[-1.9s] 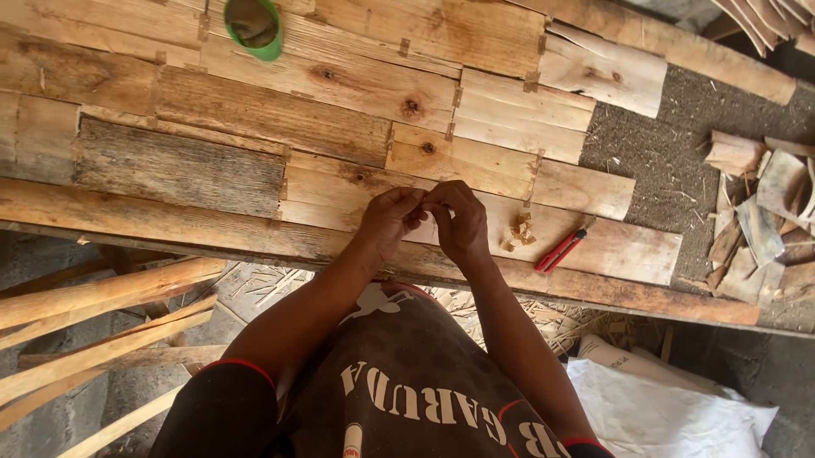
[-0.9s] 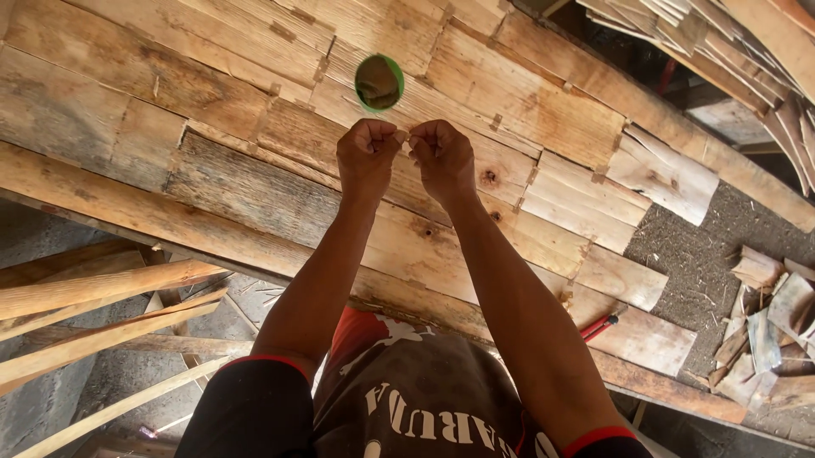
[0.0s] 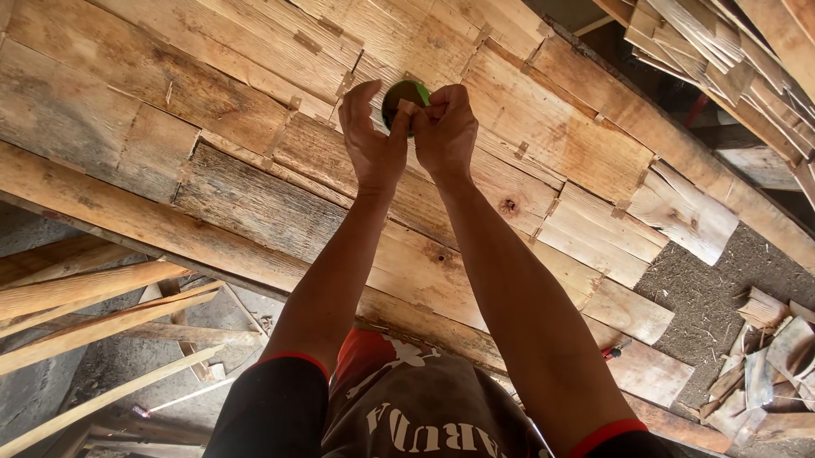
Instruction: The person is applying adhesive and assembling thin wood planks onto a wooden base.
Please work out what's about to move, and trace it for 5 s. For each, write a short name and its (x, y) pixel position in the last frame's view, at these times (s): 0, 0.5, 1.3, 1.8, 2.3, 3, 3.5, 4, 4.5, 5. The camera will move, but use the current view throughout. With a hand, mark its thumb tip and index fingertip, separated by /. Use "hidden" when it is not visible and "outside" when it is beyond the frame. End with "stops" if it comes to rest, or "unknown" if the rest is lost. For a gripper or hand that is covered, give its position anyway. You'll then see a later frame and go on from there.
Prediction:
small brown tape strip: (411, 109) (414, 114) (406, 110) (403, 115) (458, 168) (577, 216) (585, 182) (580, 174) (577, 176) (573, 173)
left hand: (408, 102)/(381, 81) (407, 100)/(364, 80) (392, 103)/(382, 75) (391, 109)/(370, 82) (450, 167)/(449, 161) (556, 215)/(569, 188) (571, 205)/(586, 166) (569, 203)/(589, 172) (564, 202)/(585, 174) (569, 207)/(586, 173)
right hand: (414, 105)/(432, 101) (421, 116)/(441, 112) (417, 118)/(430, 99) (413, 155)/(412, 106) (458, 177)/(461, 167) (585, 219)/(582, 219) (590, 183)/(589, 182) (584, 173)/(587, 175) (581, 171)/(585, 173) (577, 169)/(585, 172)

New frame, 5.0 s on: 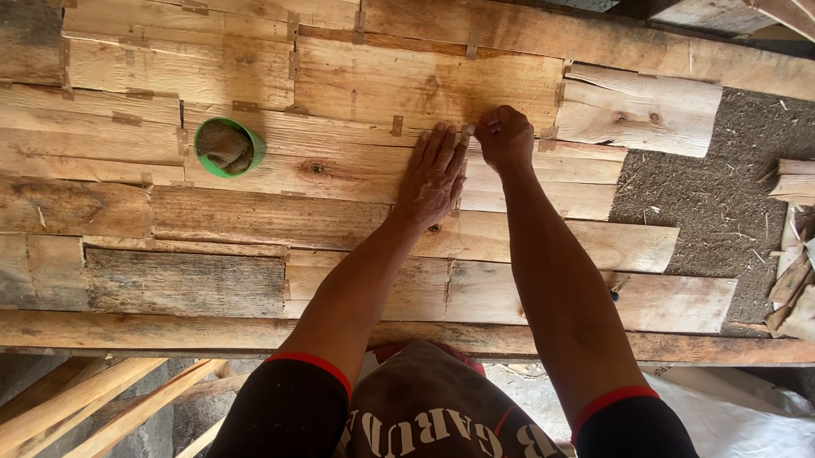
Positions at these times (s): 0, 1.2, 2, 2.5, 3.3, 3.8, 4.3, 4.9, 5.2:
right hand: (469, 125)/(482, 125) (462, 127)/(483, 129) (461, 143)/(485, 128) (464, 137)/(482, 125) (459, 137)/(484, 127) (459, 130)/(484, 130) (459, 131)/(485, 126) (462, 128)/(483, 128) (464, 126)/(486, 127)

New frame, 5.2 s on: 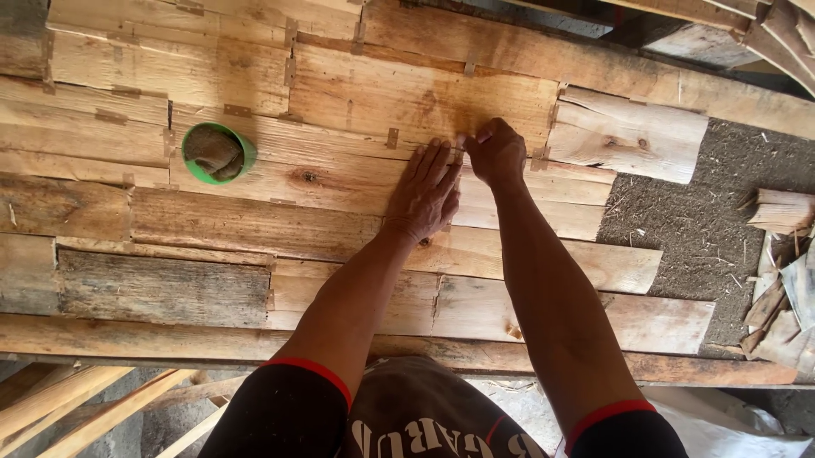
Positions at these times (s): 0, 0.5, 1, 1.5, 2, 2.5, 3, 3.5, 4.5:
small brown tape strip: (461, 142) (458, 144) (458, 153) (446, 151) stops
green cup with sponge: (218, 153) (218, 153) (218, 153) (218, 153) (218, 153) (218, 153) (218, 153) (165, 151) (268, 148)
left hand: (458, 191)/(459, 151) (458, 189)/(459, 149) (457, 187)/(447, 144) (459, 184)/(449, 138) (461, 187)/(443, 137) (385, 284)/(355, 256) (233, 262)/(233, 275) (224, 164)/(86, 124) (303, 146)/(206, 121)
right hand: (461, 136)/(482, 138) (458, 139)/(481, 137) (453, 156)/(478, 139) (484, 133)/(484, 136) (462, 311)/(457, 312) (486, 334)/(487, 328) (475, 350)/(479, 342) (444, 374)/(451, 362) (439, 397)/(446, 385)

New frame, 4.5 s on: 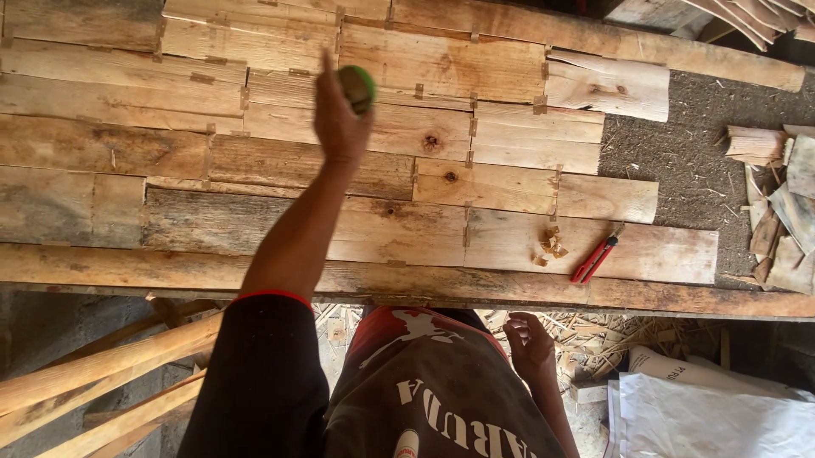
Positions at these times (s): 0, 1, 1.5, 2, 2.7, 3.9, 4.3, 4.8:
green cup with sponge: (354, 89) (544, 107) (538, 119) (538, 128) stops
small square veneer piece: (792, 267) (792, 267) (792, 267) (792, 267) (792, 267) (813, 257) outside outside
left hand: (375, 95)/(323, 53) (551, 130)/(554, 76) (554, 147)/(539, 101) (582, 293)/(568, 247) (562, 304)/(551, 265) (674, 308)/(676, 286) (675, 308)/(676, 286) (666, 286)/(667, 275)
right hand: (507, 326)/(511, 317) (604, 347)/(604, 340) (640, 343)/(639, 335) (629, 335)/(634, 325) (675, 304)/(706, 296) outside outside (727, 247)/(740, 219)

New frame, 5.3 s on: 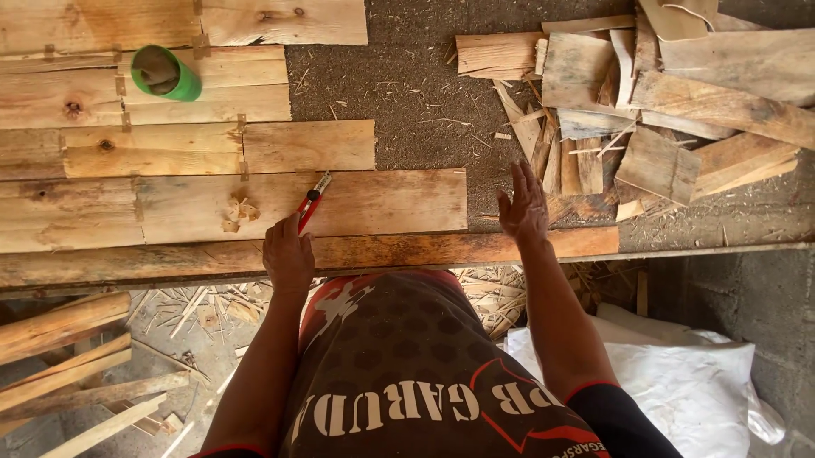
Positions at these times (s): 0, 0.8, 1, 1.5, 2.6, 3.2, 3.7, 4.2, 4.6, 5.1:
red utility knife: (309, 206) (290, 208) (288, 214) stops
long dark-stained veneer strip: (735, 154) (735, 154) (735, 154) (752, 153) (814, 157) outside outside stops
long pale veneer strip: (742, 176) (742, 176) (742, 176) (742, 176) (742, 176) (742, 176) (735, 173) (750, 167) (711, 111) (670, 86)
curved mottled veneer strip: (726, 108) (726, 108) (726, 108) (726, 108) (726, 108) (703, 74) (703, 56) stops
left hand: (310, 235)/(296, 213) (307, 225)/(279, 200) (345, 229)/(313, 203) (455, 224)/(438, 193) (474, 234)/(471, 201) (476, 238)/(474, 205) (473, 239)/(471, 208) (474, 243)/(471, 211) (474, 244)/(471, 212) (469, 247)/(466, 218)
right hand: (496, 187)/(515, 160) (653, 213)/(683, 212) (667, 200)/(687, 199) (665, 179)/(715, 185) (664, 185)/(677, 180) (696, 154)/(682, 149) (668, 177)/(716, 197) (694, 178)/(711, 187) (672, 138)/(699, 121) (688, 103)/(689, 90)

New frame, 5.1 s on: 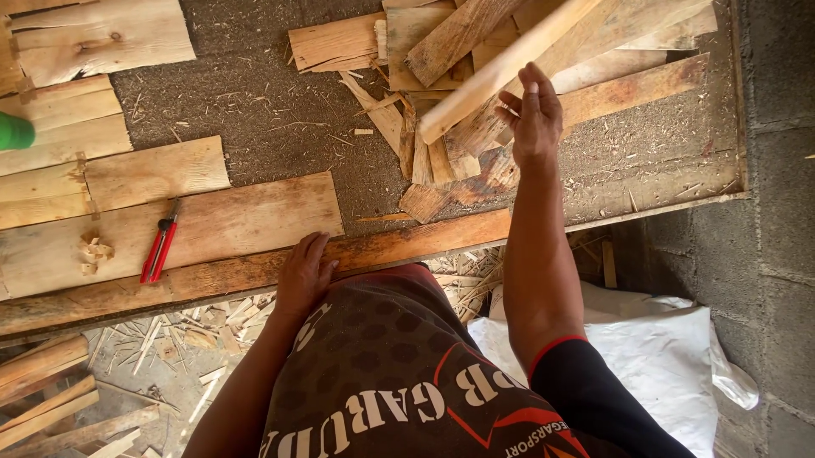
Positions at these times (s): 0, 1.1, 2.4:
long pale veneer strip: (509, 66) (465, 79) (465, 79)
long orange-brown veneer strip: (630, 89) (624, 159) (598, 142)
right hand: (530, 82)/(536, 67) (580, 170)/(592, 177) (545, 187)/(576, 174)

